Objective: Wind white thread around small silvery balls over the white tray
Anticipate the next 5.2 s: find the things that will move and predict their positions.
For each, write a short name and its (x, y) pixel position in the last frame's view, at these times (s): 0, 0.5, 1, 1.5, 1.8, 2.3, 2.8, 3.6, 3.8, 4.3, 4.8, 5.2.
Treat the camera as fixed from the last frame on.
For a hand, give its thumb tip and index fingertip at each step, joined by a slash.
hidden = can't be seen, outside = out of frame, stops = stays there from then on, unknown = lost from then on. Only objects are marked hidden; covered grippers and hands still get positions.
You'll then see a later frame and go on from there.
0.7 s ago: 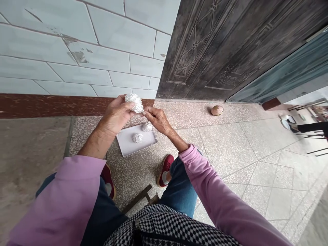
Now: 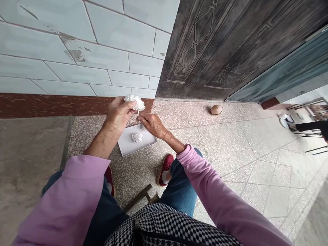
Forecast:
large white thread ball: (135, 103) (143, 111) (142, 105) (143, 114) (148, 113) (140, 106) (148, 118) (149, 112) (136, 104) (142, 115) (152, 115) (119, 90)
left hand: (138, 101)/(128, 99) (147, 112)/(145, 104) (144, 108)/(134, 100) (147, 120)/(139, 111) (151, 118)/(145, 107) (146, 110)/(134, 102) (151, 124)/(150, 114) (149, 116)/(144, 106) (139, 109)/(129, 99) (145, 121)/(146, 111) (152, 117)/(152, 107) (124, 94)/(114, 92)
right hand: (135, 118)/(137, 124) (144, 99)/(153, 111) (143, 105)/(148, 114) (143, 104)/(150, 114) (145, 103)/(154, 114) (133, 114)/(143, 122) (139, 103)/(153, 113) (145, 103)/(154, 112) (136, 111)/(141, 118) (139, 103)/(152, 113) (147, 102)/(158, 111) (133, 112)/(142, 121)

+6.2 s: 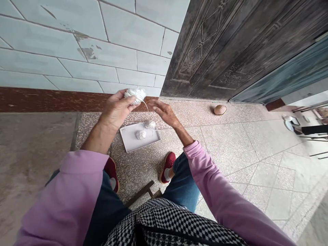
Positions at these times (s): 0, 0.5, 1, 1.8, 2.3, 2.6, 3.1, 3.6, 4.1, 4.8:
large white thread ball: (135, 95) (148, 107) (158, 107) (159, 116) (140, 97) (145, 108) (149, 99) (44, 71) (85, 81) (143, 100)
left hand: (138, 98)/(130, 92) (153, 112)/(147, 103) (159, 113)/(154, 103) (158, 123)/(155, 112) (145, 102)/(139, 93) (149, 114)/(146, 105) (152, 108)/(148, 97) (59, 67)/(35, 77) (98, 84)/(77, 83) (148, 104)/(141, 96)
right hand: (148, 106)/(147, 105) (156, 98)/(158, 109) (154, 100)/(161, 112) (154, 100)/(163, 110) (144, 111)/(151, 120) (145, 106)/(154, 115) (153, 104)/(158, 114) (193, 97)/(198, 106) (183, 111)/(186, 111) (146, 107)/(150, 116)

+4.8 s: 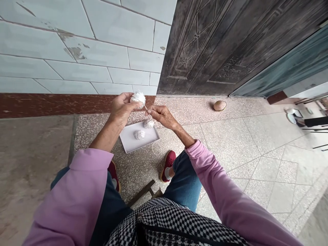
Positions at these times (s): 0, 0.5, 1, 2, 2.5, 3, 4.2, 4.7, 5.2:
large white thread ball: (137, 100) (152, 111) (140, 101) (136, 103) (134, 104) (143, 108) hidden hidden hidden
left hand: (143, 104)/(135, 96) (154, 120)/(151, 108) (144, 102)/(139, 98) unknown
right hand: (140, 107)/(146, 117) (145, 99)/(159, 109) (140, 110)/(148, 117) (146, 101)/(163, 109) (153, 101)/(162, 109) (150, 100)/(151, 94) (145, 104)/(148, 108) (147, 106)/(151, 114) (150, 106)/(147, 109)

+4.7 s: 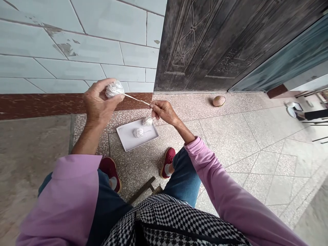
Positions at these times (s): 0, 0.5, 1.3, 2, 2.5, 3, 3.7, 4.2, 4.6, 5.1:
large white thread ball: hidden hidden (137, 113) (127, 114) (124, 105) (127, 103) (127, 105) (115, 92) (111, 89) (115, 92)
right hand: (144, 104)/(149, 111) (145, 103)/(144, 106) (152, 94)/(157, 107) (175, 91)/(179, 96) unknown

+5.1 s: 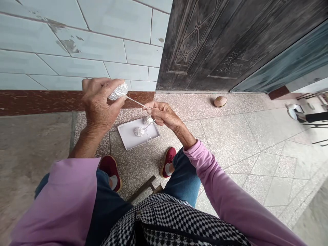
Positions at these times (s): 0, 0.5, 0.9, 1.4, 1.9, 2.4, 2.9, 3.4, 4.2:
large white thread ball: (118, 90) (139, 107) (143, 107) (137, 101) (154, 113) (143, 101) (148, 114) (147, 104) (151, 115)
small white thread ball: (139, 131) (139, 131) (139, 131) (139, 131) (139, 131) (139, 131) (139, 131) (145, 136) (152, 133)
left hand: (123, 96)/(121, 81) (144, 113)/(142, 101) (145, 110)/(141, 102) (144, 106)/(134, 95) (155, 113)/(154, 107) (143, 104)/(138, 96) (150, 118)/(149, 108) (148, 108)/(147, 101) (151, 119)/(151, 109)
right hand: (136, 104)/(143, 112) (152, 98)/(156, 106) (141, 106)/(149, 116) (133, 114)/(142, 122) (146, 97)/(160, 107) (140, 105)/(150, 113) (140, 99)/(158, 110) (145, 99)/(157, 107) (145, 95)/(159, 106)

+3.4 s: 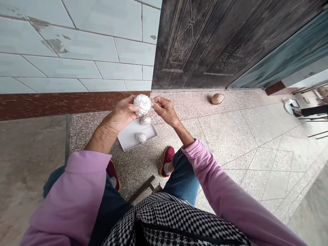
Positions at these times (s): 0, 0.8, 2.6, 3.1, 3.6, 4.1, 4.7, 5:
large white thread ball: (142, 105) (146, 116) hidden (97, 101) (123, 97) (126, 100) (138, 106) (126, 100)
small white thread ball: (141, 137) (149, 134) stops
left hand: (142, 108)/(141, 101) (146, 120)/(146, 110) unknown
right hand: (139, 99)/(152, 107) (139, 95)/(154, 106) (158, 71)/(163, 88) (129, 107)/(127, 103) (121, 114)/(132, 123) (126, 118)/(131, 124) (133, 99)/(142, 109) (124, 114)/(137, 121)

